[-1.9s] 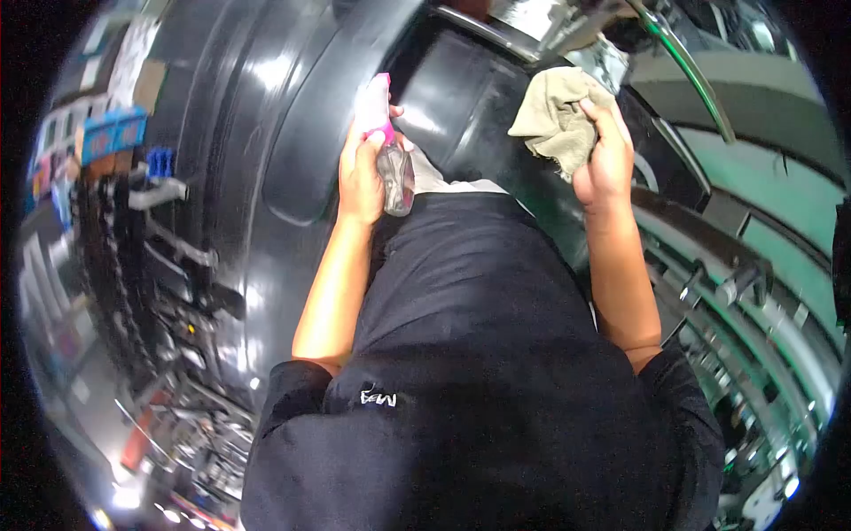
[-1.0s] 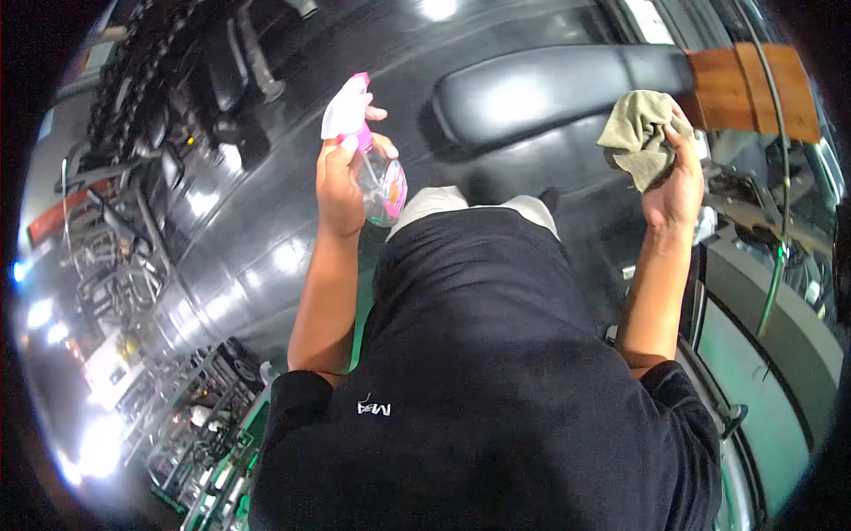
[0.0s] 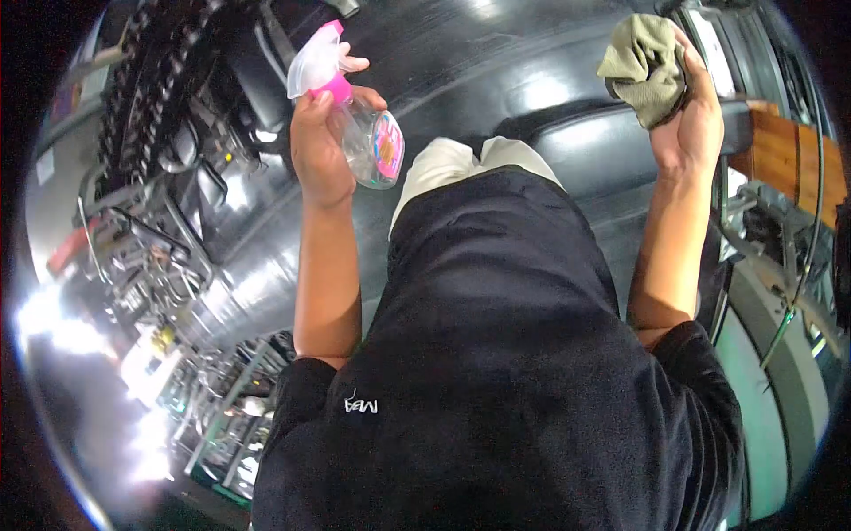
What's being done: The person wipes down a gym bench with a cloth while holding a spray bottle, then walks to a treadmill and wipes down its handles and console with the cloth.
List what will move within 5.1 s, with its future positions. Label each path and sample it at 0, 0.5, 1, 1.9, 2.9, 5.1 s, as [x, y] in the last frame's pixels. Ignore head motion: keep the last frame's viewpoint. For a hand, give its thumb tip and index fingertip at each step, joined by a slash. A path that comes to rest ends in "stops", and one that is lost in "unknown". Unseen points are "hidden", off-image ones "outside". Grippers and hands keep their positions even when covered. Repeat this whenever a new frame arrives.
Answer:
clear spray bottle with pink nozzle: [352, 113] outside outside outside [711, 54] [693, 44]
olive green cloth: [645, 68] [703, 52] [760, 90] [704, 42] [721, 76] hidden
left hand: [321, 96]/[343, 53] outside unknown
right hand: [693, 52]/[665, 24] [742, 62]/[732, 46] [783, 100]/[777, 91] [716, 42]/[712, 37] [731, 76]/[731, 73] [707, 52]/[709, 49]

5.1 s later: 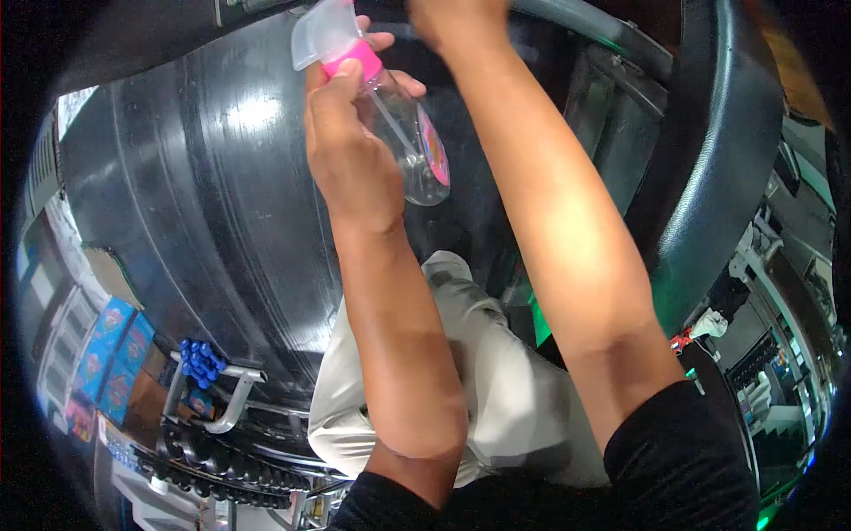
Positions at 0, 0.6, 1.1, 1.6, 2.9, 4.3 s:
clear spray bottle with pink nozzle: [382, 106] [367, 107] [347, 110] [309, 117] hidden hidden
left hand: [337, 59]/[369, 23] [308, 74]/[336, 31] [282, 83]/[304, 30] [246, 100]/[272, 48] unknown

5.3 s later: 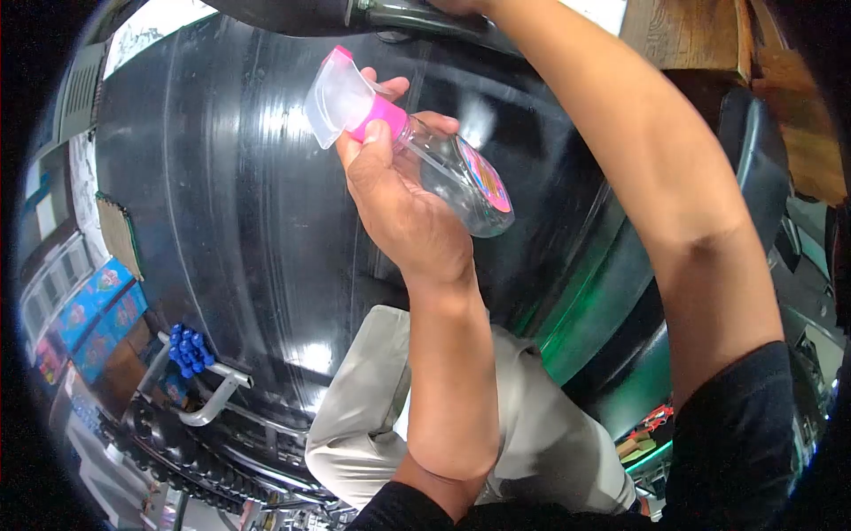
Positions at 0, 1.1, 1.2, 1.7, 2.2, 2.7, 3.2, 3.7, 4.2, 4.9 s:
clear spray bottle with pink nozzle: [418, 146] [464, 146] [460, 143] [446, 145] [423, 153] [401, 157] [575, 175] [736, 252] [772, 342] [784, 325]
olive green cloth: hidden hidden hidden [613, 116] [493, 65] [543, 69] [704, 147] [775, 295] [771, 371] [743, 389]
left hand: [360, 122]/[375, 72] [419, 102]/[426, 59] [412, 99]/[424, 55] [404, 105]/[423, 70] [374, 115]/[399, 78] [345, 128]/[363, 87] [568, 114]/[544, 30] [767, 224]/[747, 165] [801, 328]/[779, 277] [815, 319]/[789, 281]
right hand: outside [631, 87]/[634, 78] [631, 94]/[633, 84] [631, 110]/[620, 88] [533, 45]/[524, 38] [559, 74]/[546, 57] [722, 154]/[711, 120] [783, 310]/[788, 284] [774, 385]/[776, 356] [745, 402]/[751, 377]

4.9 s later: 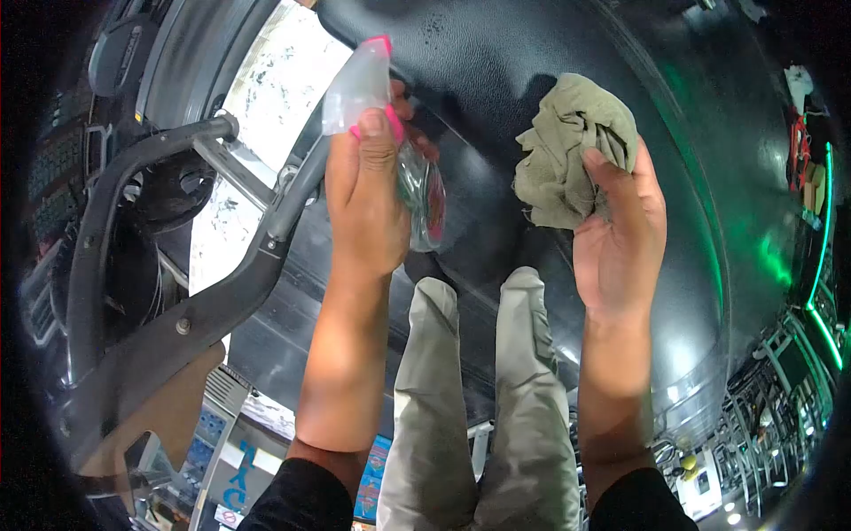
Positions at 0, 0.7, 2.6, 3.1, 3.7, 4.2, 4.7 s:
clear spray bottle with pink nozzle: [396, 149] [397, 142] [346, 234] [355, 246] [375, 241] [349, 243] [383, 242]
olive green cloth: [574, 150] [558, 163] [344, 46] [390, 62] [431, 48] [409, 8] outside
left hand: [362, 109]/[399, 83] [369, 104]/[401, 76] [309, 236]/[339, 171] [325, 248]/[347, 189] [342, 245]/[358, 176] [315, 248]/[338, 184] [354, 249]/[368, 181]
right hand: [595, 157]/[592, 113] [588, 158]/[579, 123] [359, 2]/[330, 13] [418, 70]/[378, 62] [475, 69]/[425, 57] outside outside

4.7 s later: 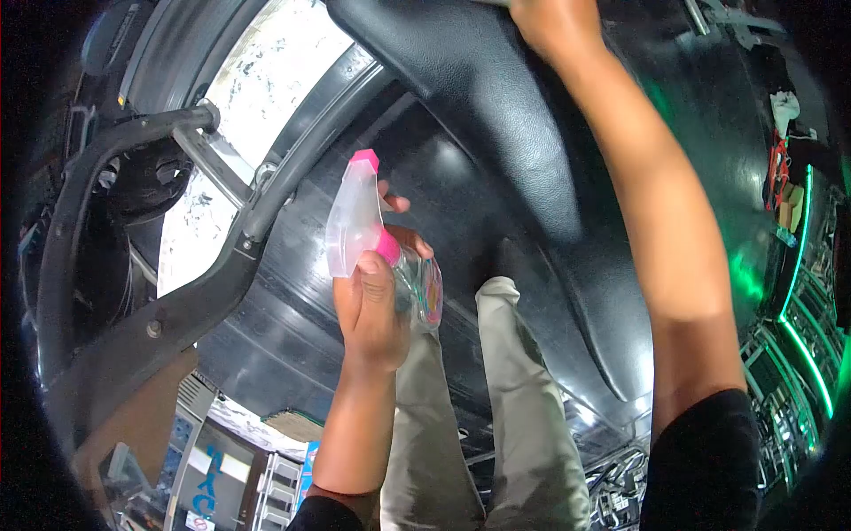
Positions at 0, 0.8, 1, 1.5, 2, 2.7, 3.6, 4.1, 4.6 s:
clear spray bottle with pink nozzle: [391, 250] [413, 243] [431, 239] [427, 253] [438, 222] [458, 164] [373, 225] [338, 253] [358, 258]
olive green cloth: outside outside outside [525, 49] [547, 79] [574, 120] [514, 108] [478, 103] hidden
left hand: [365, 257]/[373, 183] [393, 242]/[394, 171] [415, 240]/[410, 164] [412, 258]/[412, 194] unknown
right hand: outside outside outside [538, 61]/[524, 52] unknown

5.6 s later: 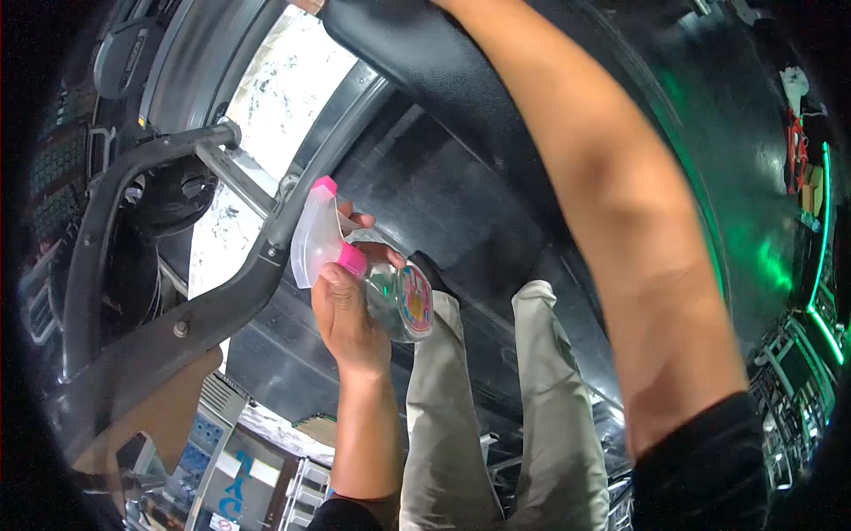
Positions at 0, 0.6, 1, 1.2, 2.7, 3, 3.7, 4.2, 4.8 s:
clear spray bottle with pink nozzle: hidden [458, 232] [502, 221] [497, 234] [434, 289] [433, 291] [463, 284] [490, 268] [561, 247]
olive green cloth: hidden [584, 225] [626, 268] [643, 205] hidden [559, 176] [575, 206] [585, 226] [664, 261]

